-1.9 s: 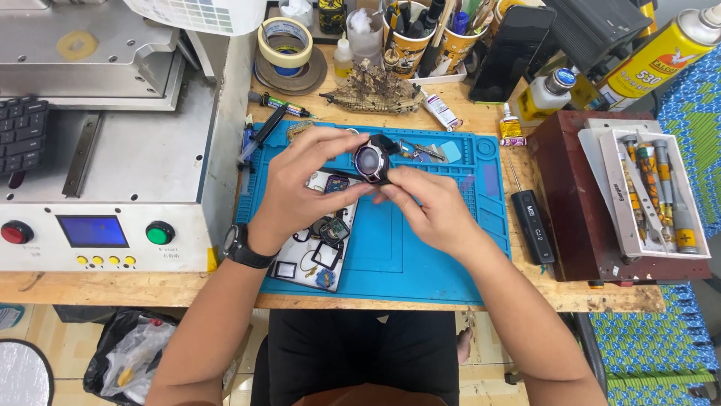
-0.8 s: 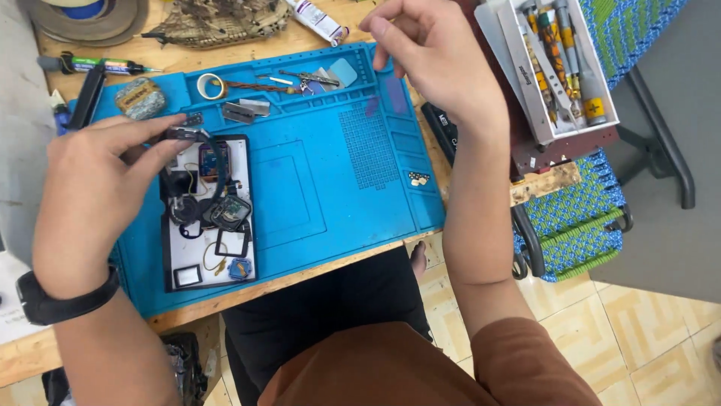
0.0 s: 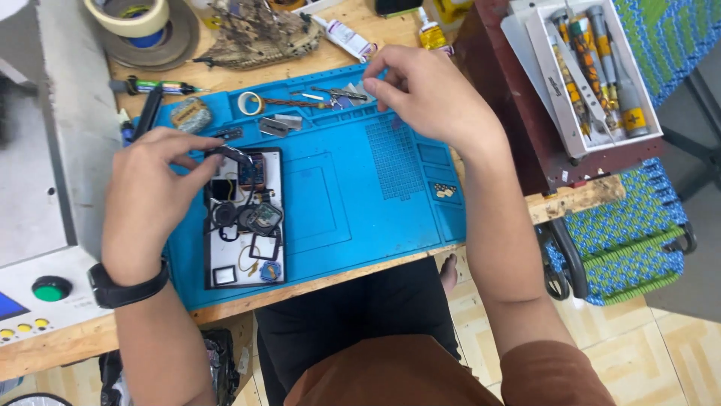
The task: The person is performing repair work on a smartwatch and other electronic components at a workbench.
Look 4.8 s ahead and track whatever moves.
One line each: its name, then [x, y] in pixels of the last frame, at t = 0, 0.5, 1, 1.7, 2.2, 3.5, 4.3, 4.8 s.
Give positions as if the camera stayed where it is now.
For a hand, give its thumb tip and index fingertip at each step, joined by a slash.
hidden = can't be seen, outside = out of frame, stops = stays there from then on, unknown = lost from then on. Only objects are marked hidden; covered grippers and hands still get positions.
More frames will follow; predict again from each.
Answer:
round smartwatch with black strap: [231, 159] [234, 174] [234, 174] [234, 174] [234, 174] hidden hidden hidden
small gold component: [448, 193] [448, 193] [448, 196] [448, 200] [286, 124] [277, 182] [282, 182] [286, 182]
left hand: [217, 158]/[223, 147] [191, 132]/[204, 128] [190, 119]/[186, 150] [194, 120]/[193, 146] [264, 175]/[239, 135] [283, 186]/[268, 180] [281, 185]/[274, 176] [276, 180]/[279, 173]
right hand: [366, 84]/[366, 86] [370, 89]/[360, 81] [445, 167]/[443, 162] [450, 202]/[450, 200] [291, 125]/[286, 103] [296, 172]/[284, 147] stops

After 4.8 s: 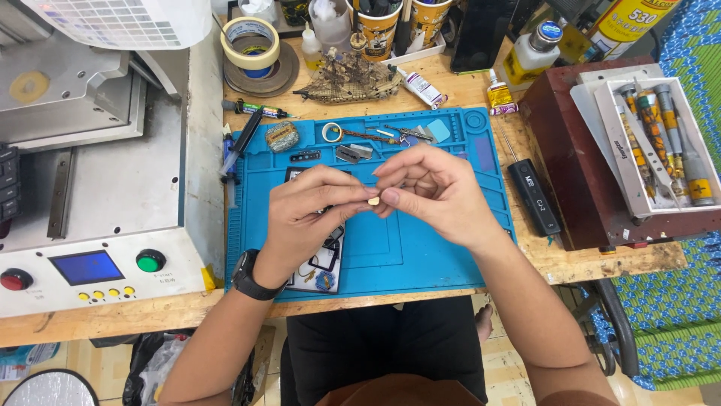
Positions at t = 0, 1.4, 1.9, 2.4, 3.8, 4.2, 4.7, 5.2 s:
small gold component: [374, 201] [373, 196] [373, 193] [371, 195] [374, 196] [368, 194] [350, 176] [357, 178]
left hand: [367, 197]/[374, 192] [370, 195]/[377, 184] [366, 189]/[377, 181] [369, 196]/[372, 185] [372, 195]/[375, 184] [374, 195]/[368, 186] [330, 177]/[325, 169] [366, 177]/[365, 170]
right hand: [386, 196]/[379, 171] [383, 194]/[377, 169] [384, 191]/[376, 170] [383, 193]/[375, 170] [384, 195]/[377, 169] [376, 189]/[371, 169] [392, 193]/[376, 186] [395, 174]/[382, 180]

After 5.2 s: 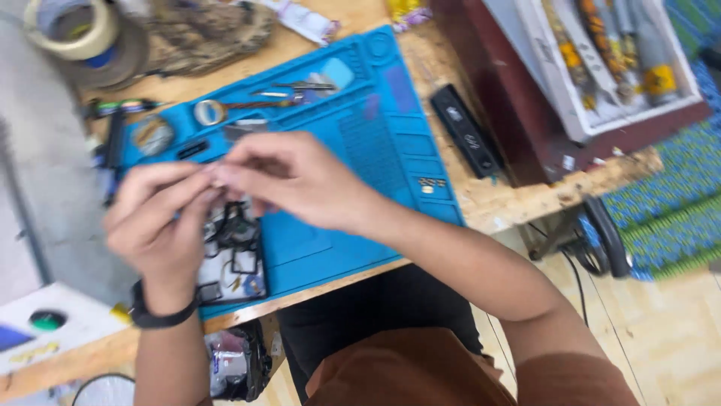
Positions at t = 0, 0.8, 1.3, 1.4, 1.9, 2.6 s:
small gold component: [193, 187] [192, 195] [186, 200] stops
left hand: [215, 179]/[208, 170] [185, 197]/[169, 182] [172, 203]/[163, 195] [169, 204]/[161, 195] stops
right hand: [222, 178]/[217, 185] [203, 203]/[186, 185] [202, 209]/[185, 189] stops

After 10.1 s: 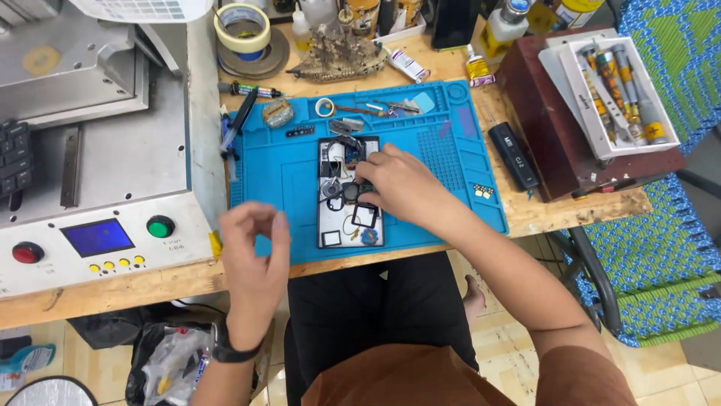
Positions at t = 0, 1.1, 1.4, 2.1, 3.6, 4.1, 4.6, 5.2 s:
left hand: [276, 215]/[266, 207] [333, 124]/[329, 129] [317, 119]/[320, 113] [310, 115]/[325, 102] unknown
right hand: [364, 198]/[360, 180] [361, 179]/[360, 178] [358, 168]/[354, 172] [488, 29]/[476, 49] [384, 106]/[382, 110] [379, 119]/[386, 127] [379, 95]/[397, 49] [350, 89]/[360, 37]

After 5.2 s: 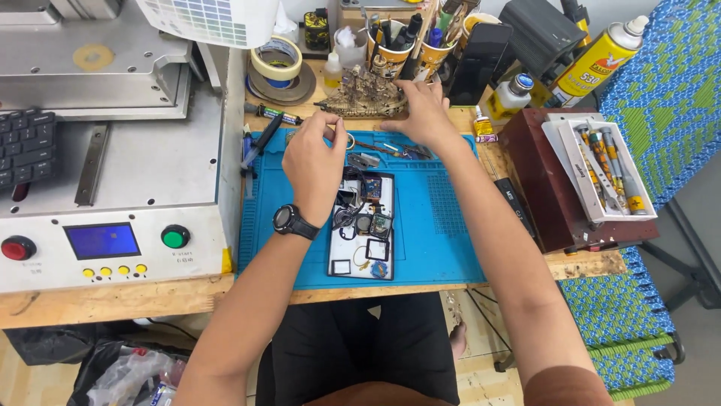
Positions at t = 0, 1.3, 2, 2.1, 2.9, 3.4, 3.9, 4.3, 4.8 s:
model sailing ship: [365, 97] [397, 99] [402, 117] [400, 118] [398, 117] [398, 116] [398, 112] [401, 107] [402, 114]
left hand: [338, 123]/[338, 126] [353, 108]/[348, 106] [365, 115]/[358, 113] [364, 115]/[359, 112] [361, 113]/[359, 113] [361, 113]/[361, 113] [363, 118]/[354, 118] [369, 114]/[366, 112] [368, 110]/[361, 109]
right hand: [380, 126]/[395, 83] [404, 139]/[407, 117] [406, 157]/[421, 122] [406, 157]/[422, 122] [408, 155]/[426, 119] [410, 156]/[428, 120] [416, 152]/[417, 132] [415, 150]/[420, 127] [410, 153]/[423, 120]

